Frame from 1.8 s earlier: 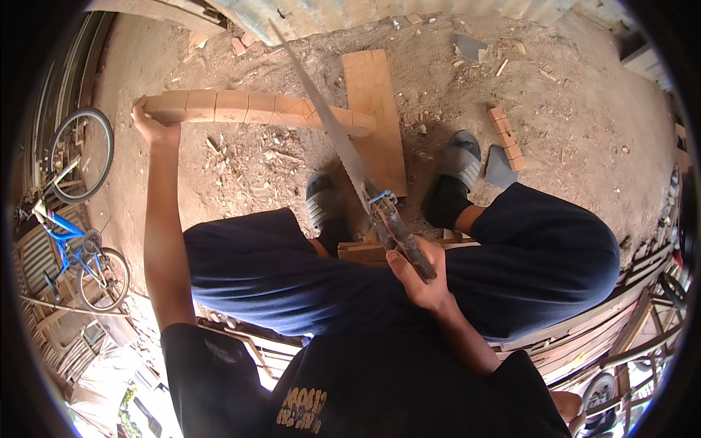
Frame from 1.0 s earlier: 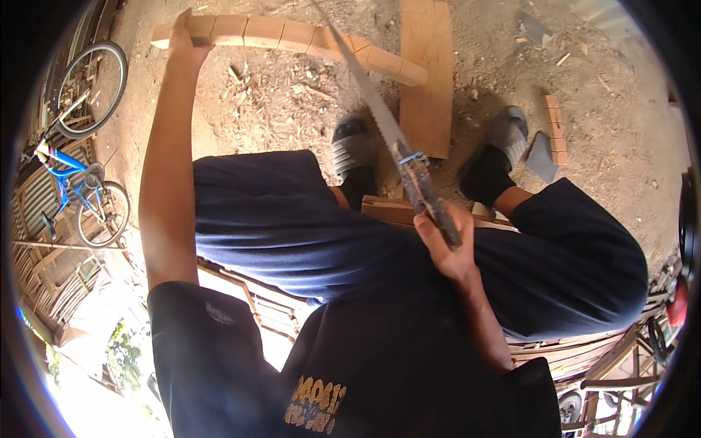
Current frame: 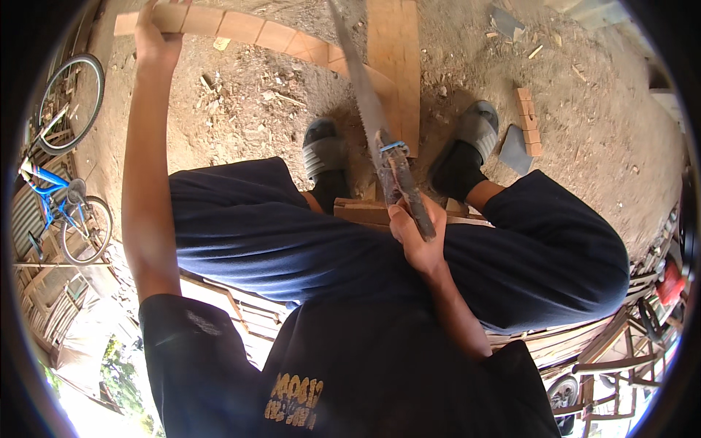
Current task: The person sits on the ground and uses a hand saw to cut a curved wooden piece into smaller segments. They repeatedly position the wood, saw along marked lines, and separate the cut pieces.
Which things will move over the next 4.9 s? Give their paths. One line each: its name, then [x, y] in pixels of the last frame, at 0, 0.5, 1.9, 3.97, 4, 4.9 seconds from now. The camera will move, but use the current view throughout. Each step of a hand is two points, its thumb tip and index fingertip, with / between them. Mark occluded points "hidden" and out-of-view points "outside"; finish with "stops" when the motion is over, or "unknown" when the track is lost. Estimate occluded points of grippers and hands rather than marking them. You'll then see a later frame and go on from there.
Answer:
hand saw with dark handle and blue tie: [375, 118] [512, 103] [535, 41] [519, 70] [518, 69] [514, 66]
long wooden piece with marked lines: [268, 35] [321, 16] [442, 118] [386, 107] [386, 107] [388, 91]
left hand: [153, 1]/outside outside [468, 160]/[465, 103] [329, 130]/[323, 138] [329, 130]/[324, 138] [332, 131]/[321, 111]
right hand: [390, 209]/[397, 219] [505, 221]/[510, 233] [560, 101]/[556, 75] [547, 105]/[562, 103] [547, 105]/[561, 103] [545, 104]/[554, 101]

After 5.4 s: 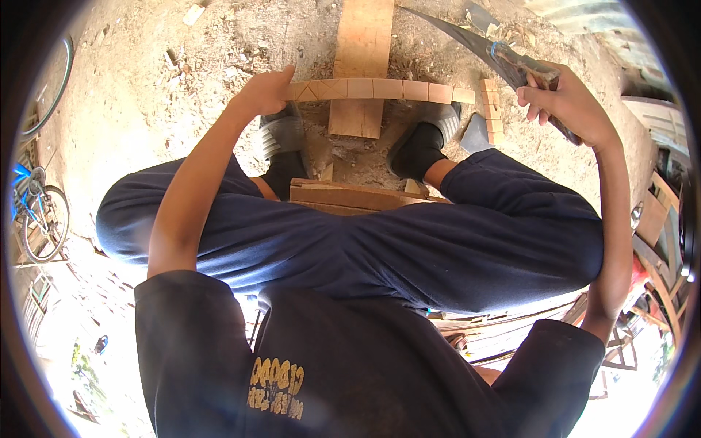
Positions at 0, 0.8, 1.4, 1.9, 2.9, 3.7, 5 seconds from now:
hand saw with dark handle and blue tie: [491, 55] [491, 55] [492, 54] [492, 54] [494, 55] [494, 55] [552, 88]
left hand: [287, 103]/[288, 75] [291, 112]/[286, 98] [294, 116]/[290, 102] [294, 117]/[290, 102] [293, 115]/[290, 101] [294, 115]/[290, 101] [299, 113]/[295, 98]
right hand: [519, 94]/[531, 93] [521, 95]/[533, 94] [522, 92]/[532, 95] [523, 91]/[532, 94] [522, 94]/[534, 93] [522, 94]/[532, 94] [616, 171]/[611, 165]

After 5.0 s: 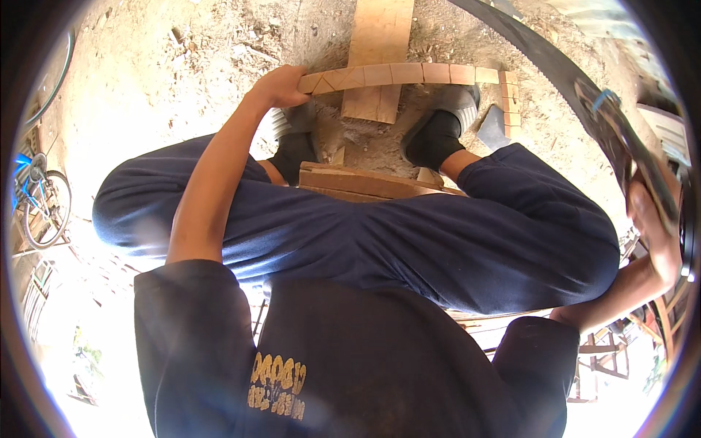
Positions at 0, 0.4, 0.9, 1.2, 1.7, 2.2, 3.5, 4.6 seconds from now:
hand saw with dark handle and blue tie: [575, 88] [494, 149] [481, 147] [480, 143] [482, 139] [489, 131] [499, 147] [496, 144]
right hand: [633, 182]/[627, 173] [586, 265]/[591, 235] [567, 272]/[581, 232] [561, 266]/[577, 229] [566, 255]/[580, 216] [579, 229]/[583, 212] [586, 252]/[588, 229] [579, 267]/[584, 229]

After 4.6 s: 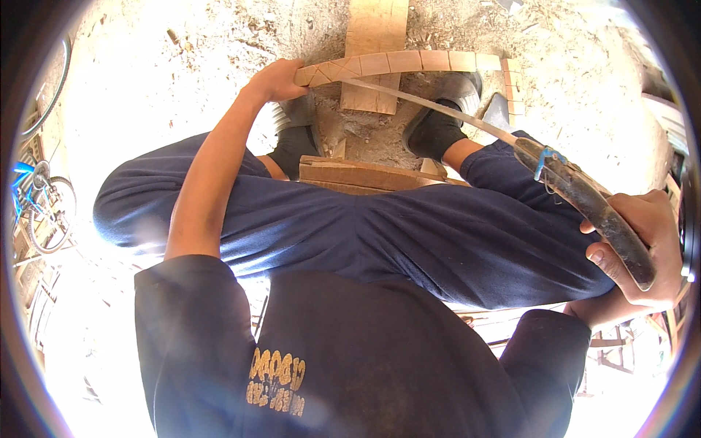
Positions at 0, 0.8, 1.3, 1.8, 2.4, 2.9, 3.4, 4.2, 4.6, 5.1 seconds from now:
hand saw with dark handle and blue tie: [504, 136] [511, 135] [511, 137] [514, 140] [524, 137] [525, 149] [530, 155] [540, 154] [533, 151] [512, 149]
right hand: [589, 270]/[595, 228] [595, 257]/[599, 225] [596, 260]/[600, 227] [596, 259]/[601, 226] [602, 256]/[606, 225] [599, 270]/[604, 233] [600, 273]/[607, 232] [601, 276]/[609, 234] [597, 272]/[601, 235] [589, 268]/[593, 238]

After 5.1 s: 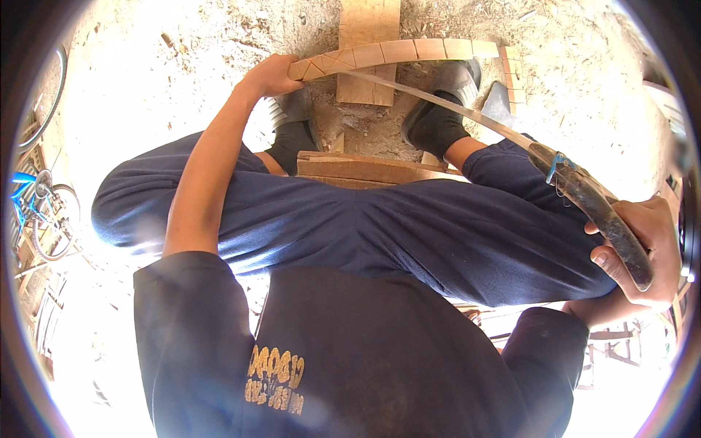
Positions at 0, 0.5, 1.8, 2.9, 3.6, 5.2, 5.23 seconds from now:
hand saw with dark handle and blue tie: [513, 136] [489, 135] [534, 102] [527, 101] [531, 95] [539, 58] [539, 56]
long wooden piece with marked lines: [369, 54] [368, 54] [375, 65] [373, 65] [373, 60] [297, 12] [295, 10]
left hand: [300, 83]/[294, 71] [300, 83]/[294, 71] [298, 85]/[298, 59] [296, 86]/[297, 57] [300, 87]/[296, 64] [294, 57]/[281, 68] [293, 56]/[281, 67]
right hand: [596, 261]/[600, 228] [571, 277]/[583, 228] [603, 238]/[607, 188] [597, 215]/[604, 194] [601, 210]/[609, 190] [612, 202]/[611, 193] [613, 203]/[611, 194]

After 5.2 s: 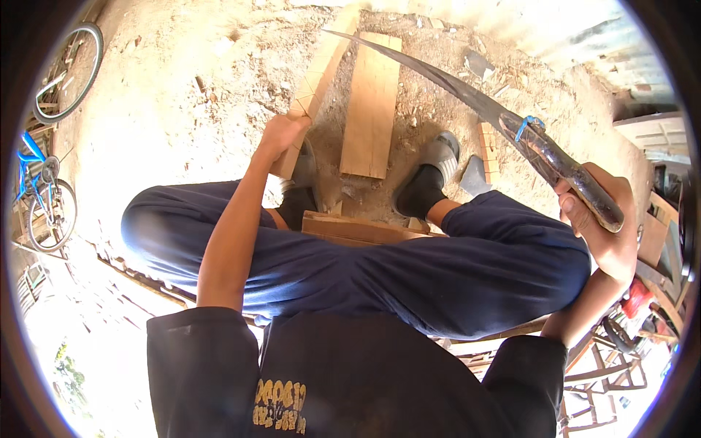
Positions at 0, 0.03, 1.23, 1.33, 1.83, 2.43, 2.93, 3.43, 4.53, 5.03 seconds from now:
hand saw with dark handle and blue tie: [493, 113] [492, 112] [369, 125] [374, 118] [400, 117] [359, 98] [372, 107] [365, 100] [367, 115] [370, 113]
long wooden piece with marked lines: [315, 82] [314, 81] [272, 75] [276, 73] [346, 67] [365, 60] [359, 67] [364, 61] stops
left hand: [308, 122]/[295, 132] [308, 122]/[295, 131] [267, 87]/[270, 95] [271, 89]/[272, 96] [325, 119]/[308, 105] [340, 124]/[327, 112] [339, 126]/[328, 111] [339, 75]/[341, 91] [347, 73]/[344, 100] [350, 76]/[344, 100]
right hand: [561, 199]/[562, 196] [561, 199]/[561, 197] [405, 213]/[415, 217] [409, 209]/[417, 213] [423, 198]/[431, 204] [374, 150]/[379, 157] [378, 151]/[383, 162] [365, 140]/[371, 152] [367, 155]/[370, 163] [373, 156]/[375, 164]

